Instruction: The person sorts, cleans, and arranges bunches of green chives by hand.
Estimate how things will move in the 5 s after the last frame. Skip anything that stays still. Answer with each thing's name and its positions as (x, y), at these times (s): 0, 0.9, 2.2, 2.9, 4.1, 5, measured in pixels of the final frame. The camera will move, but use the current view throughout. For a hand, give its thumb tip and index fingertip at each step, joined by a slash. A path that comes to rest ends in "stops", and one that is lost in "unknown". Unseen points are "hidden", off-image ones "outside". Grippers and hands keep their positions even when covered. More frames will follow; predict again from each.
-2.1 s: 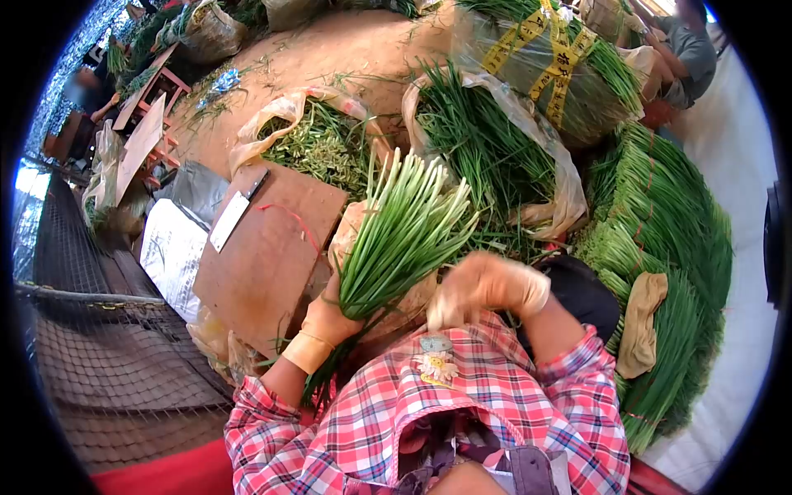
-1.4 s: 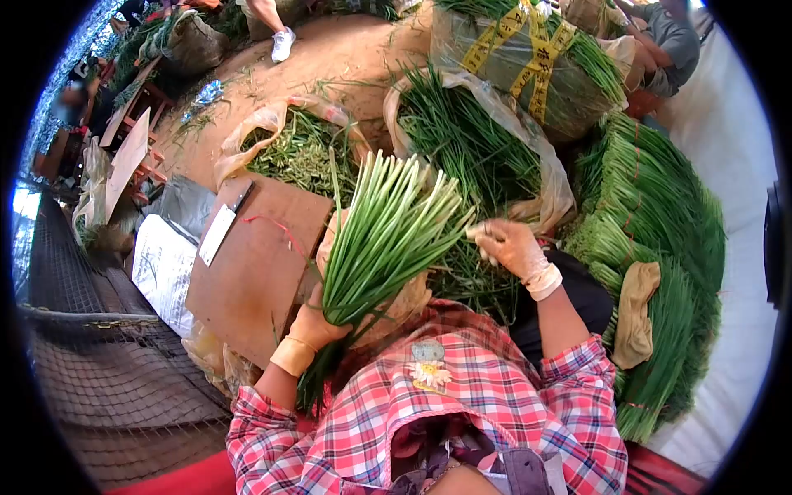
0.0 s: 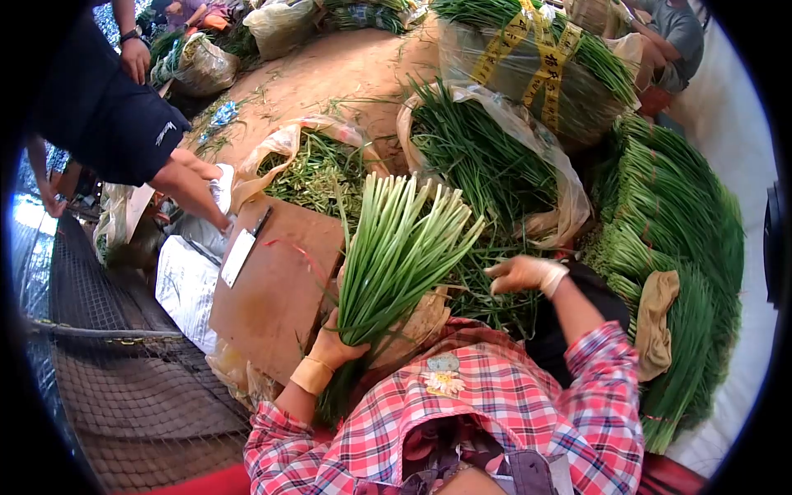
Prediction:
large bunch of trimmed green chives: (386, 270) (399, 300) (386, 253) (410, 265) (417, 260) (409, 255)
left hand: (370, 344)/(356, 306) (306, 319)/(310, 324) (419, 233)/(412, 204) (395, 230)/(391, 213) (426, 217)/(421, 213) (399, 210)/(405, 216)
right hand: (491, 278)/(488, 270) (468, 244)/(439, 244) (437, 200)/(414, 205) (438, 201)/(420, 193) (444, 207)/(428, 200) (449, 207)/(426, 208)

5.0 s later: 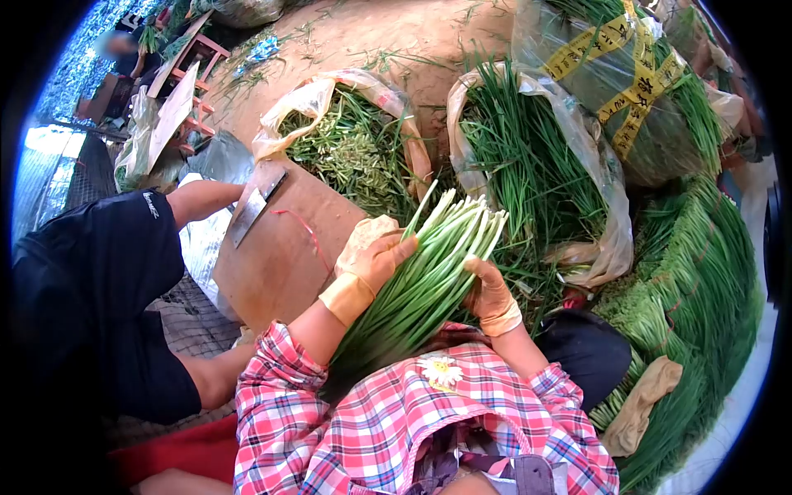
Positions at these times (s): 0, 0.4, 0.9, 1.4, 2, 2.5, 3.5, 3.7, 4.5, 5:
large bunch of trimmed green chives: (415, 295) (411, 301) (424, 320) (441, 315) (679, 244) (684, 192) (261, 238) (264, 235) (254, 242) (261, 239)
left hand: (417, 241)/(425, 240) (446, 279)/(427, 247) (469, 297)/(467, 278) (418, 316)/(420, 289) (364, 231)/(367, 201) (471, 266)/(440, 167) (304, 266)/(291, 228) (295, 258)/(287, 220) (229, 279)/(230, 280) (271, 269)/(269, 276)
right hand: (475, 257)/(451, 239) (485, 265)/(455, 236) (493, 273)/(465, 220) (562, 242)/(551, 198) unknown

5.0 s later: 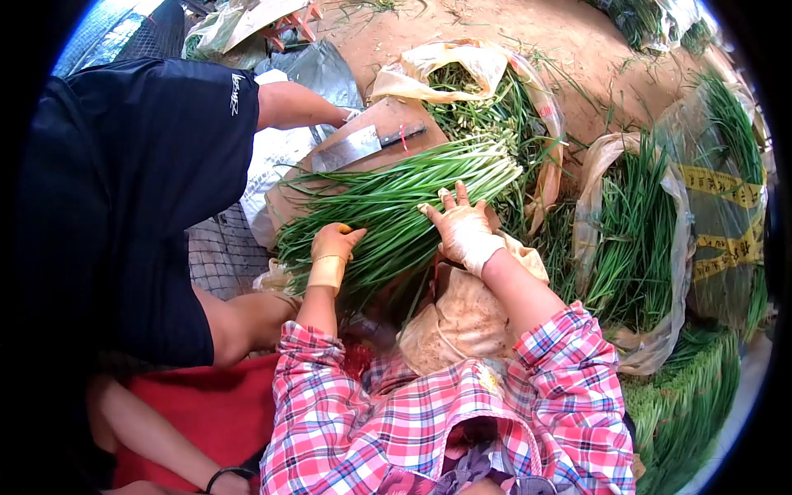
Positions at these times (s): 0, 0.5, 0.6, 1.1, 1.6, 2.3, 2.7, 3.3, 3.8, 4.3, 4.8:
large bunch of trimmed green chives: (396, 208) (398, 203) (398, 202) (405, 197) (404, 198) (426, 206) (453, 215) (424, 200) (410, 189) (402, 189) (400, 191)
left hand: (362, 229)/(350, 234) (299, 187)/(297, 184) (340, 173)/(338, 171) (363, 185)/(369, 182) (385, 174)/(374, 179) (306, 172)/(311, 175) (477, 170)/(481, 145) (438, 163)/(444, 147) (409, 168)/(407, 153) (412, 216)/(390, 160) (396, 201)/(390, 172)

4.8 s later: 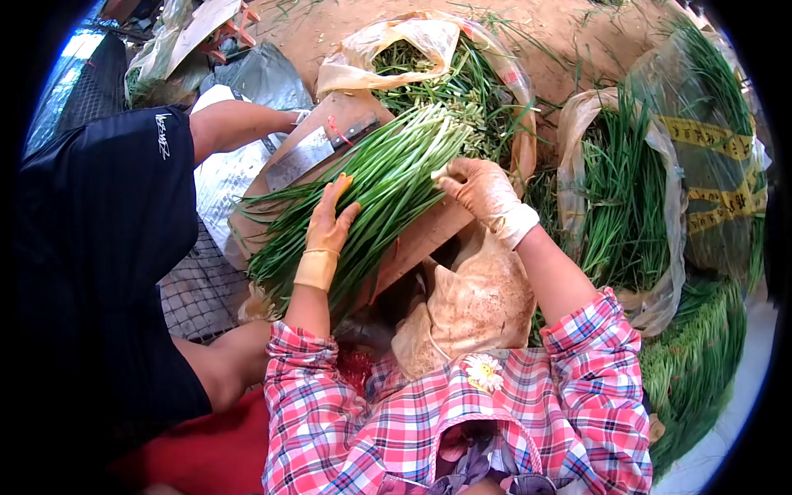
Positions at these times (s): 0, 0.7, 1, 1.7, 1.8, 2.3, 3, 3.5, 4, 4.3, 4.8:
small bunch of leafy green chives: hidden hidden hidden hidden hidden hidden (630, 206) (618, 206) (654, 216) (672, 238) (602, 278)
red tying string: (338, 131) (338, 131) (338, 131) (345, 134) (345, 137) (355, 130) (354, 148) (388, 142) (388, 142) (388, 142) hidden
left hand: (358, 208)/(346, 178) (361, 217)/(353, 181) (352, 213)/(351, 181) (345, 152)/(335, 144) (351, 154)/(342, 147) (371, 144)/(356, 151) (358, 151)/(350, 150) (596, 330)/(619, 299) (582, 320)/(597, 294) (599, 309)/(606, 280) (602, 258)/(597, 247)
right hand: (445, 183)/(443, 178) (414, 237)/(418, 242) (524, 210)/(530, 211) (440, 244)/(441, 243) (448, 242)/(450, 240) (449, 256)/(448, 250) (511, 226)/(506, 210) (586, 257)/(627, 250) (645, 268)/(638, 261) (657, 290)/(650, 284) (569, 353)/(603, 309)

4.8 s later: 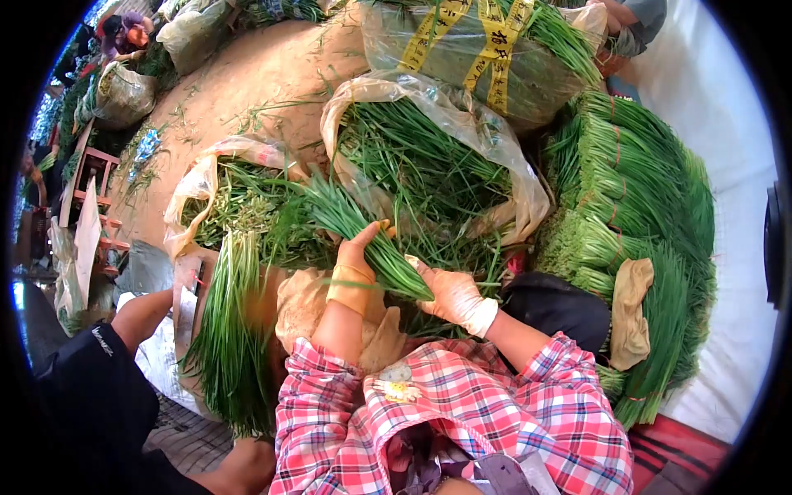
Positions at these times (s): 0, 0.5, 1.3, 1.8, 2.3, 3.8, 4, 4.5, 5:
small bunch of leafy green chives: (365, 238) (327, 241) (349, 262) (264, 249) (276, 238) (360, 234) (344, 234) (314, 218) (249, 224)
left hand: (372, 221)/(373, 216) (327, 231)/(327, 207) (341, 235)/(346, 220) (220, 221)/(217, 209) (259, 214)/(257, 198) (339, 213)/(368, 177) (348, 207)/(348, 183) (338, 210)/(335, 186) (233, 204)/(230, 196)
right hand: (421, 307)/(415, 251) (419, 271)/(422, 262) (421, 263)/(404, 249) (445, 297)/(442, 288) (382, 270)/(376, 259) (427, 314)/(391, 308) (432, 282)/(419, 247) (401, 249)/(400, 241) (438, 309)/(437, 309)

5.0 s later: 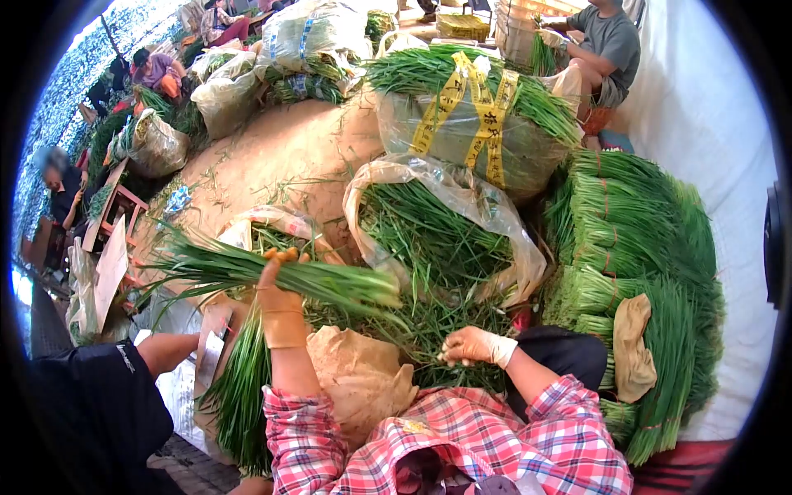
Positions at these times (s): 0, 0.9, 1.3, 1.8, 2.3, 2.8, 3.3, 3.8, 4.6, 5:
small bunch of leafy green chives: (291, 275) (317, 284) (323, 284) (321, 288) (302, 290) (316, 286) (313, 285) (298, 290) (402, 253) (434, 313)
left hand: (277, 259)/(275, 253) (286, 270)/(280, 252) (304, 271)/(297, 254) (307, 272)/(302, 255) (266, 278)/(256, 264) (292, 268)/(286, 254) (296, 270)/(290, 257) (264, 278)/(258, 269) (351, 267)/(355, 266) (435, 344)/(427, 269)
right hand: (444, 354)/(444, 355) (453, 270)/(449, 252) (421, 298)/(417, 280) (428, 283)/(422, 286) (456, 295)/(450, 297) (414, 304)/(408, 283) (408, 289)/(409, 280) (477, 323)/(481, 311) (452, 316)/(448, 307) (492, 321)/(487, 303)

